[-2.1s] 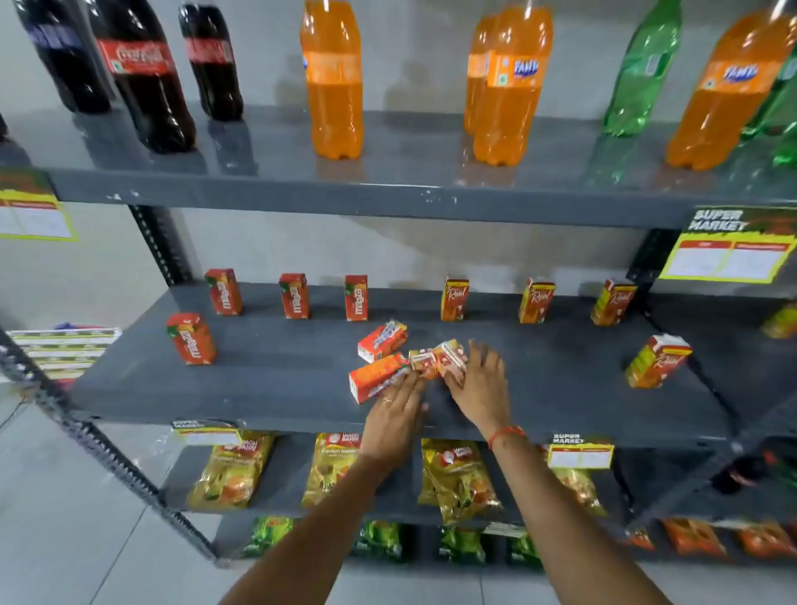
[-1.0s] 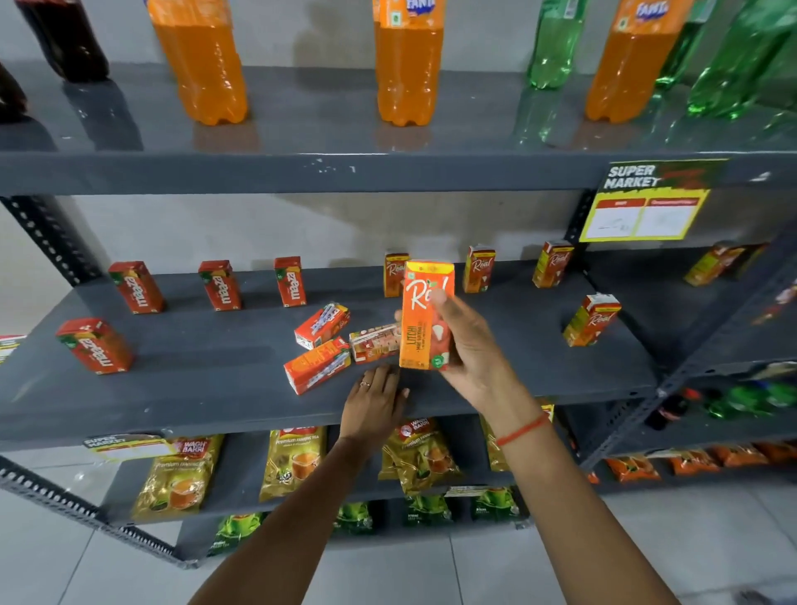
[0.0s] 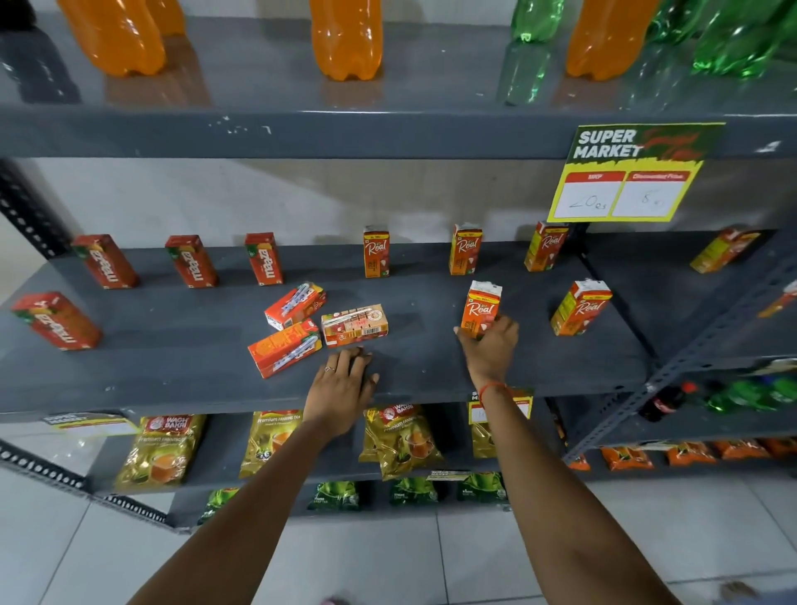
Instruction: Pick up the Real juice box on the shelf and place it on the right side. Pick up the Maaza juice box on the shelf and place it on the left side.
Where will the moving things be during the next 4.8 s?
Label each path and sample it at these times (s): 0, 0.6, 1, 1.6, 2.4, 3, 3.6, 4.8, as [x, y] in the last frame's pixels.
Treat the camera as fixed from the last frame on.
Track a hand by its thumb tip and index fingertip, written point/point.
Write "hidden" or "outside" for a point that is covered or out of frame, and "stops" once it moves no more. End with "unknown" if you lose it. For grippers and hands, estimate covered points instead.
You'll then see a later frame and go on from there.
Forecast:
orange Real juice box: [355, 324] [355, 324] [350, 325] [374, 299] [376, 294] [393, 312] [384, 310] [384, 310]
red Maaza juice box: [285, 348] [285, 348] [285, 348] [285, 348] [285, 348] [285, 348] [285, 348] [207, 330]
left hand: [372, 375]/[364, 364] [372, 373]/[363, 362] [356, 382]/[338, 373] [349, 383]/[335, 371] [349, 383]/[335, 372] [348, 384]/[337, 370] [338, 382]/[323, 346] [197, 373]/[196, 350]
right hand: [453, 329]/[491, 318] [474, 332]/[507, 319] [359, 332]/[362, 297] [376, 295]/[346, 291] [361, 284]/[359, 277] [392, 317]/[401, 295] [410, 319]/[424, 291] [203, 304]/[195, 307]

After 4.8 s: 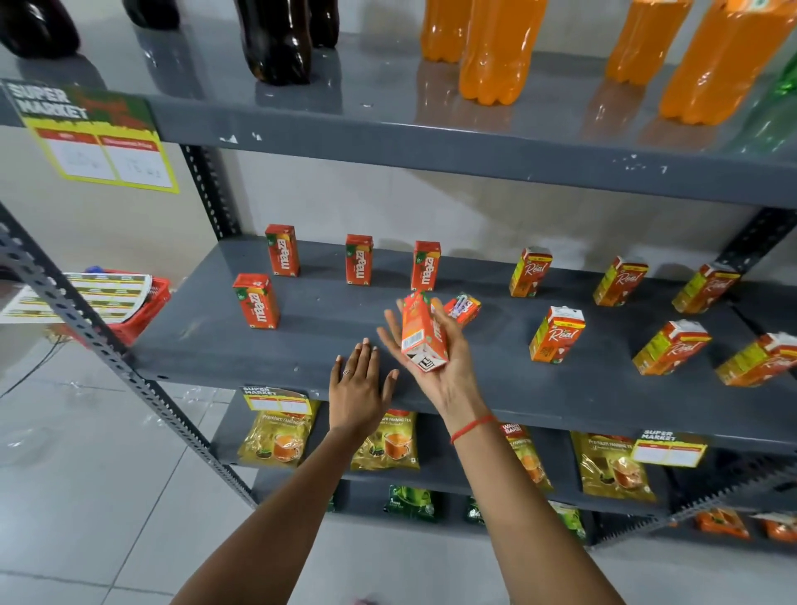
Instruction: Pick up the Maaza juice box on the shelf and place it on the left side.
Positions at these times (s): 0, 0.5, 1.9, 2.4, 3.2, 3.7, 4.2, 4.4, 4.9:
red Maaza juice box: [422, 332] [414, 281] [329, 307] [329, 307] [329, 307] [328, 305] [343, 305] stops
red Maaza juice box: [460, 311] hidden [448, 320] [443, 316] [435, 308] [419, 315] stops
left hand: [393, 369]/[372, 346] [391, 370]/[376, 351] [390, 372]/[373, 353] [390, 373]/[373, 355] [382, 361]/[363, 331] [354, 320]/[319, 310] [363, 320]/[335, 317] [365, 321]/[334, 315] [368, 323]/[328, 311]
right hand: [435, 308]/[410, 308] [452, 245]/[402, 247] [435, 299]/[472, 294] unknown

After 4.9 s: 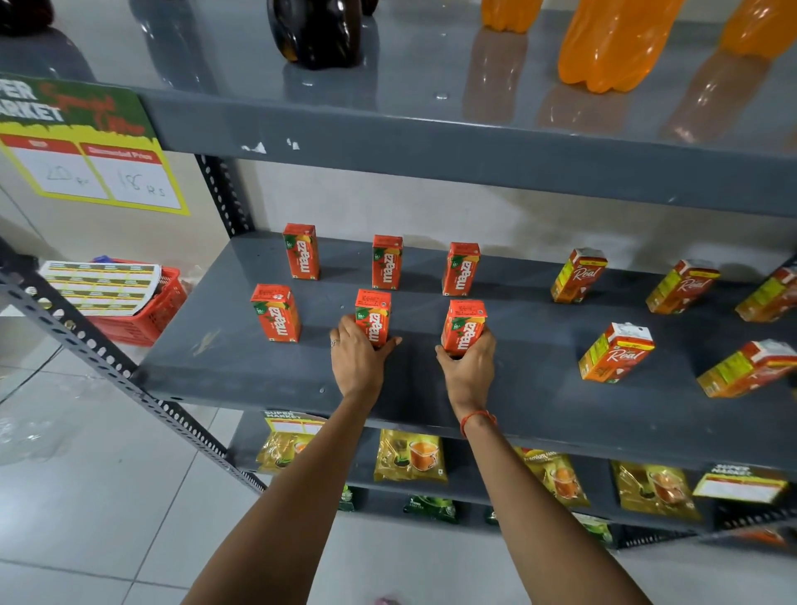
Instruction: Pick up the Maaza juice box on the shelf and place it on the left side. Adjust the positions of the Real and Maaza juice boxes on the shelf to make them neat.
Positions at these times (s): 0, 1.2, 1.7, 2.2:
left hand: [399, 337]/[354, 322] [670, 394]/[590, 335] [627, 368]/[595, 355] [633, 370]/[594, 354]
right hand: [435, 343]/[475, 326] [714, 392]/[788, 388] [707, 376]/[729, 375] [705, 375]/[726, 375]

